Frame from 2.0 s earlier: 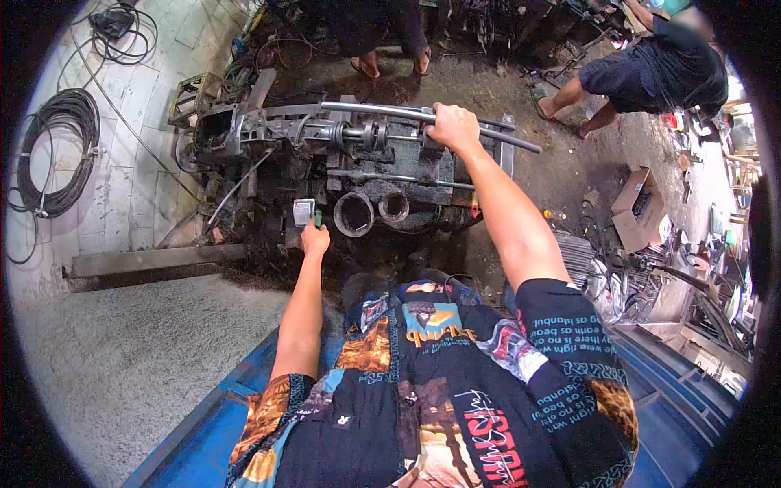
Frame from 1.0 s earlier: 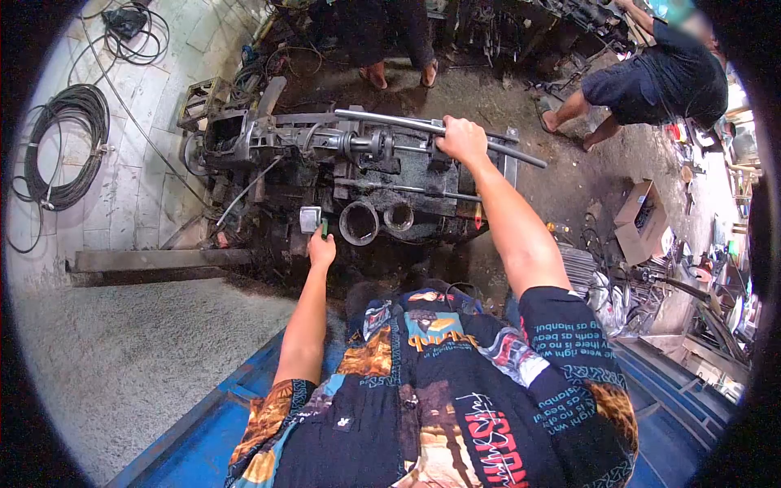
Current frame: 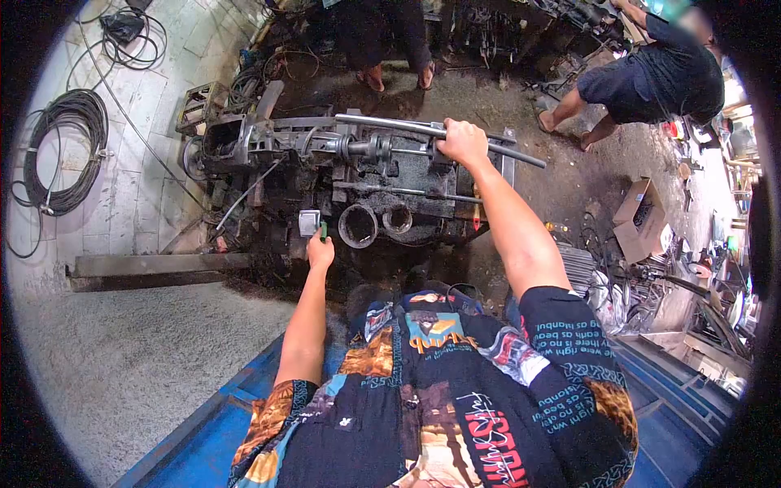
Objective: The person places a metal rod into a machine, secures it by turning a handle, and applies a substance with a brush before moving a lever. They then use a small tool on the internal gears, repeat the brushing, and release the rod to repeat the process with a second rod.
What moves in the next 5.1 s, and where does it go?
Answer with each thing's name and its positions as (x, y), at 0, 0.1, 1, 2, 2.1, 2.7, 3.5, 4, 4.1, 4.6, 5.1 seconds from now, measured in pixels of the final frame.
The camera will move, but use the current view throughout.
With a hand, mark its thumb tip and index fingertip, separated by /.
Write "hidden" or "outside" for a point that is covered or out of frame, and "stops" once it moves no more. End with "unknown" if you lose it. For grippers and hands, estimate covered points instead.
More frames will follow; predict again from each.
long steel handle bar: (444, 134) (444, 134) (447, 134) (451, 134) (450, 134) (451, 134) (454, 135) (460, 135) (457, 135) (458, 134) (476, 138)
green-handled lever: (323, 229) (323, 229) (324, 231) (323, 232) (323, 232) (323, 231) (323, 232) (326, 237) (329, 240) (332, 242) (337, 243)
right hand: (443, 140)/(450, 132) (443, 141)/(450, 132) (445, 140)/(452, 132) (450, 141)/(456, 134) (448, 140)/(456, 132) (451, 141)/(458, 132) (453, 140)/(462, 134) (458, 142)/(469, 135) (457, 143)/(468, 135) (457, 144)/(466, 134) (481, 156)/(489, 139)

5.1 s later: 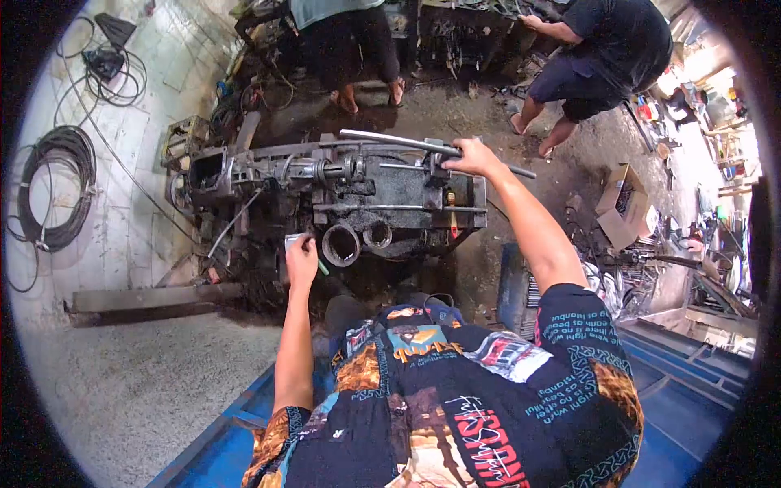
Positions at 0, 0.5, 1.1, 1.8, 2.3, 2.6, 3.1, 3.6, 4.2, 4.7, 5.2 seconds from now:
thin metal rod: (408, 167) (408, 167) (408, 167) (408, 167) (408, 167) (408, 167) (408, 167) (408, 167) (402, 170) (437, 172) (484, 196)
left hand: (314, 242)/(310, 237) (381, 151)/(374, 139) (388, 137)/(374, 140) (399, 210)/(388, 216) (463, 225)/(449, 238) (351, 249)/(353, 248) (326, 262)/(332, 255) (331, 278)/(337, 270) (357, 285)/(358, 282) (366, 285)/(366, 282) (366, 243)/(369, 242)
right hand: (447, 165)/(455, 148) (498, 170)/(501, 166) (498, 170)/(499, 168) (460, 113)/(458, 109) (421, 101)/(416, 101) (383, 168)/(393, 168) (459, 147)/(464, 136) (444, 162)/(433, 145) (446, 176)/(443, 169) (454, 174)/(449, 168) (511, 210)/(509, 203)

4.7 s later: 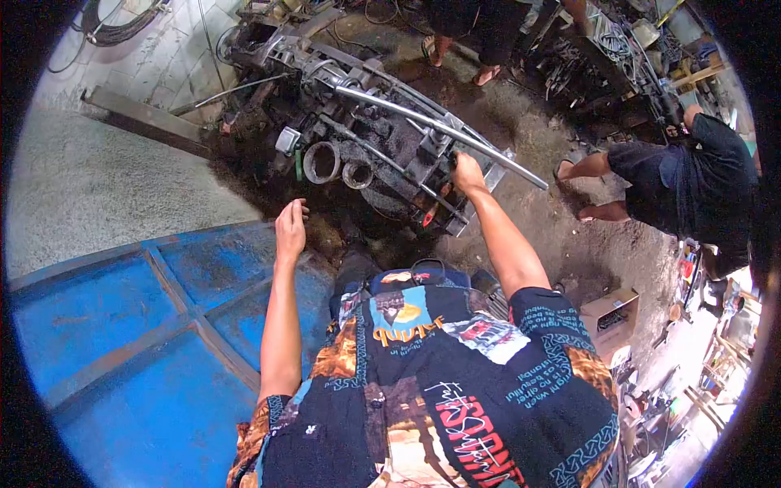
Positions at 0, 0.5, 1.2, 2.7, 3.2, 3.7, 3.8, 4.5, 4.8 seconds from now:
thin metal rod: (447, 154) (471, 204) (395, 174) (471, 206) (499, 218) (490, 216) (482, 211) (474, 211) (481, 213)
left hand: (296, 200)/(303, 200) (321, 165)/(329, 168) (304, 115)/(311, 119) (386, 165)/(393, 157) (459, 179)/(463, 179) (455, 163)/(458, 163) (449, 164)/(452, 165) (404, 113)/(394, 106) (420, 118)/(404, 115)
right hand: (457, 165)/(458, 157) (484, 235)/(488, 227) (385, 185)/(391, 179) (462, 206)/(463, 204) (500, 219)/(499, 219) (497, 218)/(504, 210) (481, 219)/(486, 210) (480, 219)/(484, 219) (490, 219)/(491, 221)

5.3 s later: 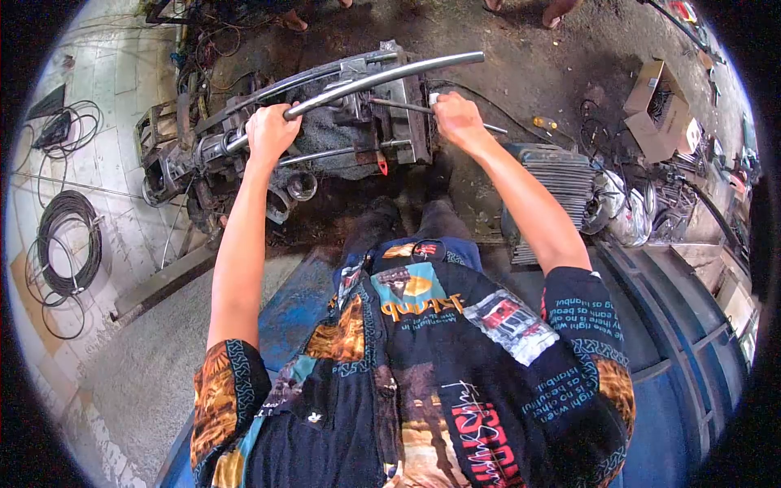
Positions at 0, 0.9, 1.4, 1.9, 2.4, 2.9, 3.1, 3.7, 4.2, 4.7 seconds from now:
long steel handle bar: (351, 87) (348, 90) (348, 90) (348, 90) (348, 90) (348, 90) (348, 90) (323, 96) (316, 102) (312, 82)
thin metal rod: (439, 113) (390, 102) (369, 106) (351, 105) (353, 102) (351, 104) (354, 104) stops
left hand: (299, 106)/(288, 118) (290, 130)/(267, 112) (306, 112)/(311, 111) (303, 113)/(305, 112) (295, 113)/(296, 113) (295, 116)/(296, 115) (297, 115)/(298, 113) (290, 141)/(290, 135) (214, 183)/(216, 176) (194, 197)/(202, 182)
right hand: (441, 114)/(442, 115) (384, 105)/(381, 103) (379, 112)/(373, 100) (383, 101)/(377, 86) (409, 107)/(411, 96) (397, 115)/(397, 104) (399, 118)/(399, 106) (357, 92)/(353, 65) (280, 186)/(284, 175) (318, 112)/(373, 103)

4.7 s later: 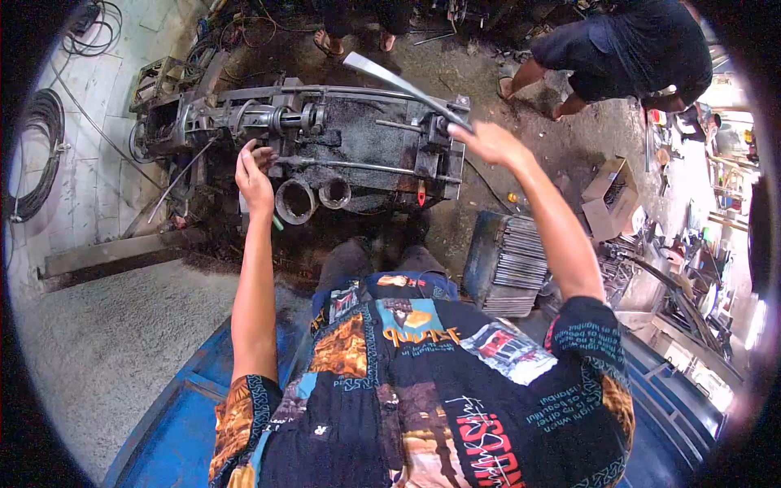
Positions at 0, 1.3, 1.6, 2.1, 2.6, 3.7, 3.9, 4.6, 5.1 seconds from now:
long steel handle bar: (430, 101) (437, 113) (444, 114) (446, 114) (447, 118) (455, 115) stops
left hand: (244, 151)/(257, 140) (375, 110)/(355, 125) (376, 94)/(357, 106) (385, 79)/(363, 89) (390, 77)/(371, 85) (241, 190)/(237, 181) (231, 208)/(227, 197) (273, 192)/(270, 179) (289, 184)/(286, 169)
right hand: (451, 128)/(475, 142) (544, 105)/(537, 112) (554, 135)/(545, 140) (554, 162)/(544, 165) (554, 171)/(542, 171) (383, 195)/(380, 196) (343, 202)/(343, 201) (415, 201)/(430, 189) (417, 213)/(425, 211)

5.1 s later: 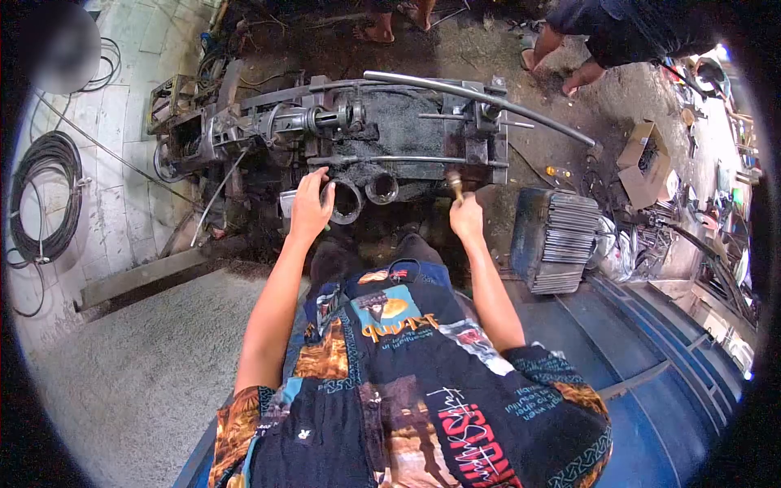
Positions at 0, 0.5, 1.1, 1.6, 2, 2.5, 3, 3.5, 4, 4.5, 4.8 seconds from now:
small brush with red-tipped handle: (456, 188) (423, 135) (386, 191) (383, 200) (414, 165) (424, 154) (417, 147) (418, 170) (468, 179) stops
left hand: (331, 185)/(325, 170) (328, 175)/(323, 159) (304, 193)/(298, 180) (306, 203)/(298, 190) (312, 199)/(306, 185) (318, 199)/(311, 185) (320, 198)/(313, 183) (321, 197)/(315, 182) (323, 201)/(318, 184) (330, 192)/(324, 175) (325, 144)/(314, 117)
right hand: (462, 198)/(469, 196) (422, 157)/(429, 139) (401, 201)/(394, 186) (396, 210)/(392, 200) (426, 174)/(425, 167) (428, 157)/(432, 153) (421, 154)/(423, 136) (432, 180)/(432, 179) (468, 177)/(466, 179) (449, 189)/(452, 188) (371, 139)/(381, 119)

